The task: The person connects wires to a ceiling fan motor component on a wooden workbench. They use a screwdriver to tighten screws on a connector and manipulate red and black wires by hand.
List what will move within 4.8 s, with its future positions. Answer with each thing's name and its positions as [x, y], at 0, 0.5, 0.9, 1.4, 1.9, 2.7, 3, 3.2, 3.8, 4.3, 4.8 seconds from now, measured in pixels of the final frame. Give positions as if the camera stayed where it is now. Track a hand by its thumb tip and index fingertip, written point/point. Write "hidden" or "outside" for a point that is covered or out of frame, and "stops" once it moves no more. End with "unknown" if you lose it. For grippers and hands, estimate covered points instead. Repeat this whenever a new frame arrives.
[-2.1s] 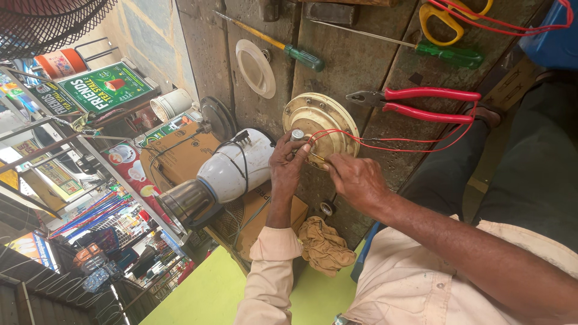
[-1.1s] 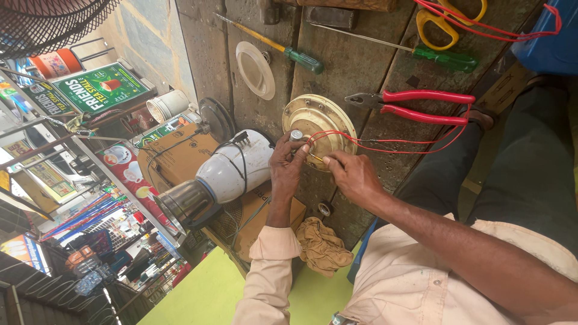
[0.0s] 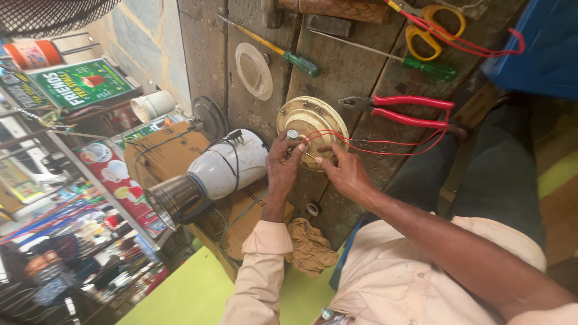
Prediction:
small yellow tester screwdriver: [313, 158] [338, 152] [387, 145] [359, 114] [353, 102] [346, 122] stops
long green-handled screwdriver: [403, 60] [403, 60] [403, 60] [403, 60] [403, 60] [403, 60] [365, 59] [361, 48] [368, 146] [350, 183] [343, 178]
cream ceiling fan motor: [312, 132] [319, 125] [315, 132] [312, 140] [312, 140] [312, 140] [312, 140] [312, 140] [312, 140] [307, 145] [302, 149]
left hand: [302, 147]/[300, 142] [310, 141]/[305, 135] [296, 164]/[287, 159] [344, 220]/[336, 215] [369, 223]/[362, 219] [363, 201]/[358, 196] [363, 203]/[359, 198] [361, 203]/[356, 199] [327, 197]/[320, 193] [304, 164]/[276, 161] [299, 161]/[279, 157]
right hand: [319, 160]/[322, 152] [349, 158]/[350, 145] [403, 138]/[403, 131] [386, 100]/[366, 91] [383, 88]/[367, 83] [392, 90]/[381, 75] [386, 89]/[371, 71] [381, 76]/[382, 66] [380, 182]/[385, 183] [358, 226]/[366, 221] [355, 221]/[361, 217]

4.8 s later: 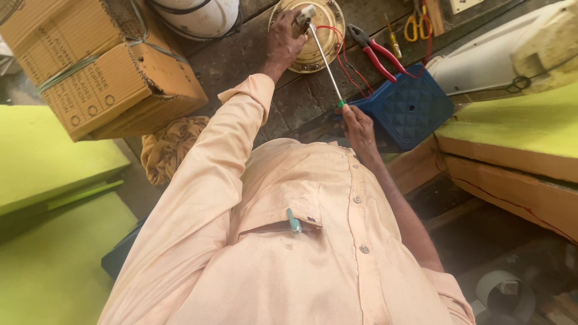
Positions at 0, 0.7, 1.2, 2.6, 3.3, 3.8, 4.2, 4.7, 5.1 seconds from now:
long green-handled screwdriver: [332, 81] [322, 61] [326, 61] [325, 54] [318, 51] [319, 49] [322, 50] [318, 51] [317, 50]
long red wire lead: [368, 94] [368, 94] [368, 94] [342, 103] [331, 108] [332, 107] [333, 108] [326, 105] [327, 104]
left hand: [304, 35]/[300, 9] [304, 39]/[294, 14] [329, 78]/[330, 74] [322, 65]/[333, 71] [325, 61]/[331, 64] [325, 69]/[328, 63] [325, 70]/[333, 65] [317, 63]/[326, 67] [315, 60]/[325, 64]
right hand: [346, 107]/[337, 114] [330, 85]/[326, 89] [331, 88]/[330, 80] [333, 77]/[333, 72] [331, 79]/[325, 68] [336, 76]/[328, 63] [338, 74]/[334, 62] [324, 91]/[329, 81] [324, 88]/[326, 76]

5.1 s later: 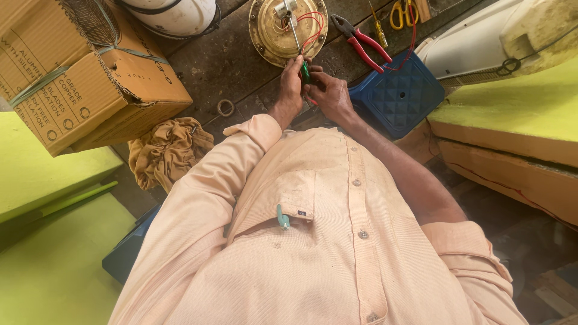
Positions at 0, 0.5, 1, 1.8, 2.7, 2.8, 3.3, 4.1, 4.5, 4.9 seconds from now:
long green-handled screwdriver: [297, 45] [295, 44] [294, 39] [287, 40] [287, 40] [288, 39] [290, 27] [297, 12] [297, 9] [298, 3]
cream ceiling fan motor: [288, 28] [288, 28] [288, 28] [288, 27] [288, 27] [288, 23] [293, 2] outside outside outside
long red wire lead: [312, 101] [316, 101] [320, 102] [328, 101] [311, 106] [311, 105] [402, 63] [433, 45] [437, 44] [442, 42]
left hand: [297, 56]/[307, 60] [292, 55]/[303, 61] [292, 53]/[303, 63] [288, 57]/[302, 64] [308, 69]/[303, 72] [309, 69]/[303, 71] [316, 65]/[309, 62] [329, 61]/[318, 57] [329, 58]/[319, 53] [331, 56]/[320, 50]
right hand: [306, 87]/[308, 74] [318, 87]/[320, 78] [349, 94]/[349, 91] [387, 74]/[386, 70] [395, 75]/[394, 71] [396, 73]/[395, 70] [422, 39]/[421, 35] outside outside outside

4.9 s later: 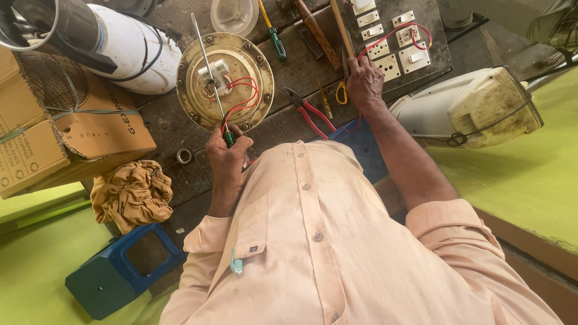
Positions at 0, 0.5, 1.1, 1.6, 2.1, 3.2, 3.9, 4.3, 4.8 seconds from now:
long green-handled screwdriver: [218, 97] [219, 96] [222, 98] [221, 100] [220, 101] [223, 109] stops
cream ceiling fan motor: [225, 83] [225, 81] [227, 82] [224, 86] [220, 87] [217, 87] [220, 93] stops
long red wire lead: [357, 125] [351, 126] [360, 120] [355, 123] [353, 124] [341, 122] [339, 126] stops
right hand: [352, 75]/[352, 62] [359, 76]/[359, 68] [366, 45]/[395, 20] [364, 48]/[392, 21] [364, 47]/[390, 21] [360, 49]/[383, 23] [359, 48]/[381, 23] [358, 46]/[383, 20] [363, 42]/[386, 16]

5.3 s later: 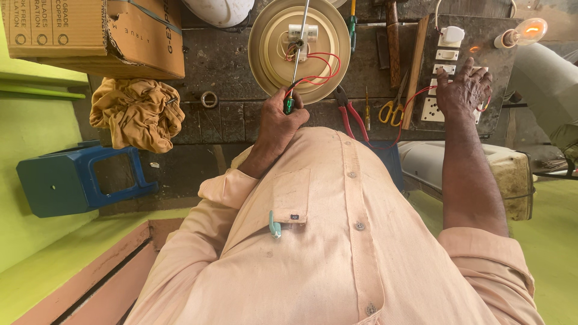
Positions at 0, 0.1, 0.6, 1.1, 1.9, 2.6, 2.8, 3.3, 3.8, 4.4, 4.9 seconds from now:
long green-handled screwdriver: [295, 72] [295, 71] [297, 71] [297, 71] [295, 70] [296, 70] [295, 71] [296, 72] [301, 59] stops
cream ceiling fan motor: [299, 52] [299, 52] [300, 51] [300, 52] [299, 50] [300, 49] [300, 49] [301, 50] [309, 46] [307, 42] [312, 44]
long red wire lead: [397, 140] [398, 139] [398, 138] [398, 139] [398, 138] [399, 137] [399, 138] [400, 138] [418, 130] [420, 130] [409, 130]
right hand: [439, 71]/[473, 58] [439, 70]/[473, 58] [440, 70]/[474, 59] [440, 70]/[475, 59] [437, 74]/[466, 60] [441, 69]/[471, 57] [442, 68]/[473, 56] [448, 61]/[481, 54] [519, 60]/[525, 61] [487, 87]/[493, 94] [484, 84]/[492, 90]

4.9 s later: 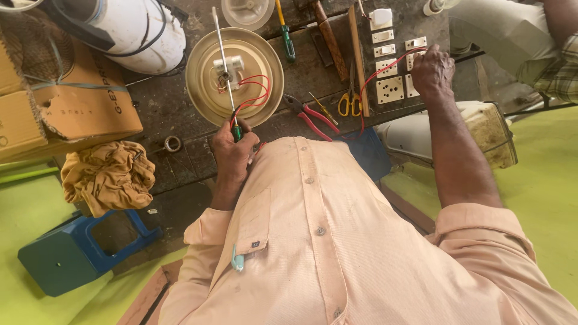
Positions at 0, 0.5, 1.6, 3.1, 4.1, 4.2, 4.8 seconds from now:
long green-handled screwdriver: [230, 93] [228, 96] [233, 104] [230, 112] [222, 112] [223, 113] [229, 114]
cream ceiling fan motor: [235, 79] [230, 81] [235, 90] [228, 96] [217, 96] [219, 96] [226, 96]
long red wire lead: [362, 122] [359, 117] [260, 158] [256, 163] [235, 119] [236, 119] [242, 121]
left hand: [255, 136]/[249, 129] [253, 138]/[247, 131] [255, 145]/[248, 139] [253, 148]/[247, 144] [248, 148]/[241, 144] [250, 148]/[243, 144] [253, 151]/[246, 147]
right hand: [420, 54]/[430, 56] [482, 5]/[480, 12] [404, 78]/[411, 75] [375, 76]/[386, 58] [367, 80]/[386, 45] stops

